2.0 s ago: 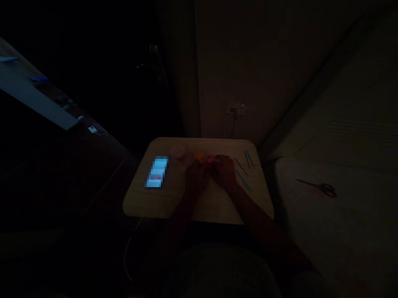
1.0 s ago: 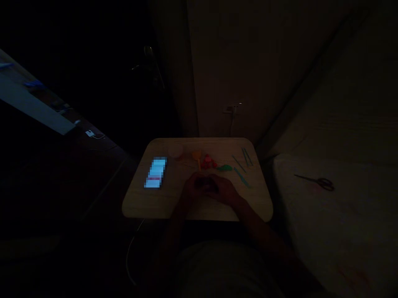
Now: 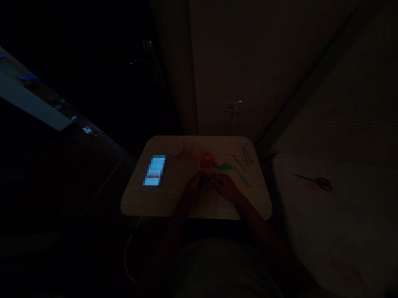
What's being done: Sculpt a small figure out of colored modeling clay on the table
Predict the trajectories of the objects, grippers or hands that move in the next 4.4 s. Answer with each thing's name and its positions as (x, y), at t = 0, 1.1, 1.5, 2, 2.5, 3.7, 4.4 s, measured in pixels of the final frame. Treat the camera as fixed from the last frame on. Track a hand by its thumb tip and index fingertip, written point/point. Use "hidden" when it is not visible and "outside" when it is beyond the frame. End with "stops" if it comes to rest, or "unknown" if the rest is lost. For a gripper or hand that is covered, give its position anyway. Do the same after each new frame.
left hand: (211, 184)/(209, 177) (211, 181)/(209, 180) (210, 182)/(209, 179) (210, 183)/(209, 181) (210, 182)/(211, 187) (210, 181)/(210, 188) (212, 186)/(212, 185)
right hand: (209, 180)/(212, 187) (209, 179)/(213, 187) (210, 179)/(213, 187) (210, 179)/(214, 187) (211, 179)/(208, 178) (208, 185)/(207, 178) (213, 176)/(216, 187)

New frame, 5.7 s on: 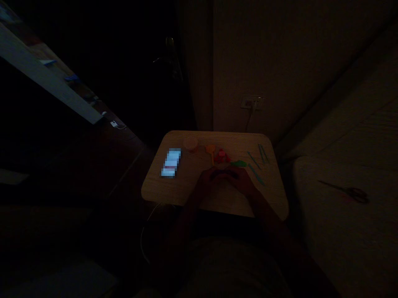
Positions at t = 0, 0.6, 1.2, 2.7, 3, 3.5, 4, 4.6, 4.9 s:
dark purple modeling clay: (224, 174) (224, 172) (223, 173) (222, 173) (223, 173) (225, 175) (224, 175) (218, 175) (216, 176)
right hand: (222, 174)/(223, 176) (223, 174)/(223, 173) (223, 174)/(224, 179) (223, 176)/(223, 173) (222, 175)/(221, 171) (221, 177)/(220, 174) (220, 179)/(220, 175) (222, 174)/(223, 179) (231, 167)/(230, 177)

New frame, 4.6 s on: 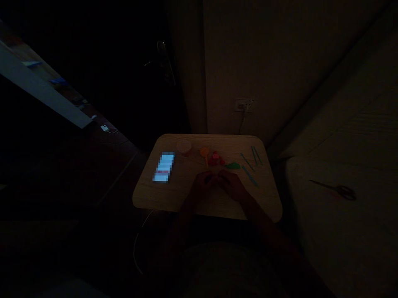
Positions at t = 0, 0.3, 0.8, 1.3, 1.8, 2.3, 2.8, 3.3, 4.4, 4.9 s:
right hand: (216, 178)/(217, 183) (226, 170)/(225, 181) (226, 170)/(222, 167) (220, 175)/(221, 176) (224, 171)/(225, 185) (218, 177)/(214, 177) (222, 173)/(219, 178) (222, 172)/(227, 182) (219, 176)/(219, 184) (221, 174)/(216, 177)

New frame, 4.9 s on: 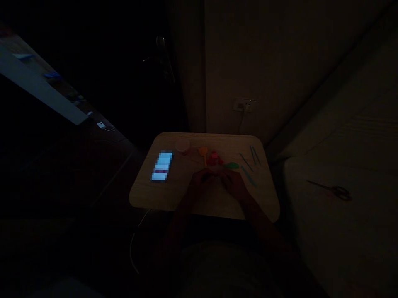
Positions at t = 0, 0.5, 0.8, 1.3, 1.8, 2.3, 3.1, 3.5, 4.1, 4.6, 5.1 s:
right hand: (220, 173)/(215, 176) (218, 175)/(217, 172) (216, 177)/(215, 175) (217, 175)/(215, 174) (221, 173)/(217, 171) (219, 174)/(218, 169) (217, 176)/(218, 177) (222, 171)/(218, 179) (224, 171)/(217, 167) (218, 175)/(218, 177) (220, 174)/(217, 179)

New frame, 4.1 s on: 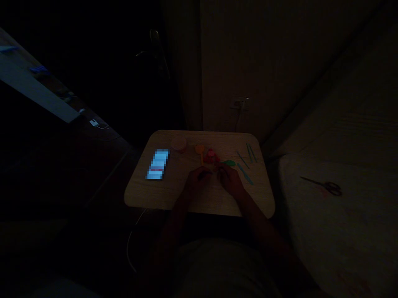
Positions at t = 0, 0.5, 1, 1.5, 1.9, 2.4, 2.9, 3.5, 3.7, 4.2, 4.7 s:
right hand: (220, 169)/(213, 165) (215, 173)/(214, 175) (216, 172)/(213, 177) (217, 172)/(214, 166) (215, 173)/(217, 177) (217, 171)/(213, 167) (218, 170)/(220, 179) (216, 172)/(218, 171) (218, 171)/(215, 168) (220, 168)/(222, 177) (220, 171)/(213, 167)

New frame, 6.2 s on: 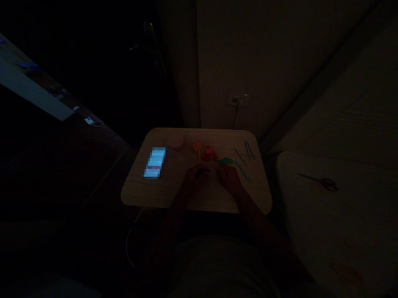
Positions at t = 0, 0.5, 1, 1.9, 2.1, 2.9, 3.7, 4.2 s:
right hand: (216, 167)/(219, 176) (216, 168)/(216, 168) (216, 168)/(210, 166) (217, 167)/(218, 176) (217, 167)/(213, 170) (212, 172)/(214, 174) (217, 167)/(210, 166) (211, 171)/(214, 172)

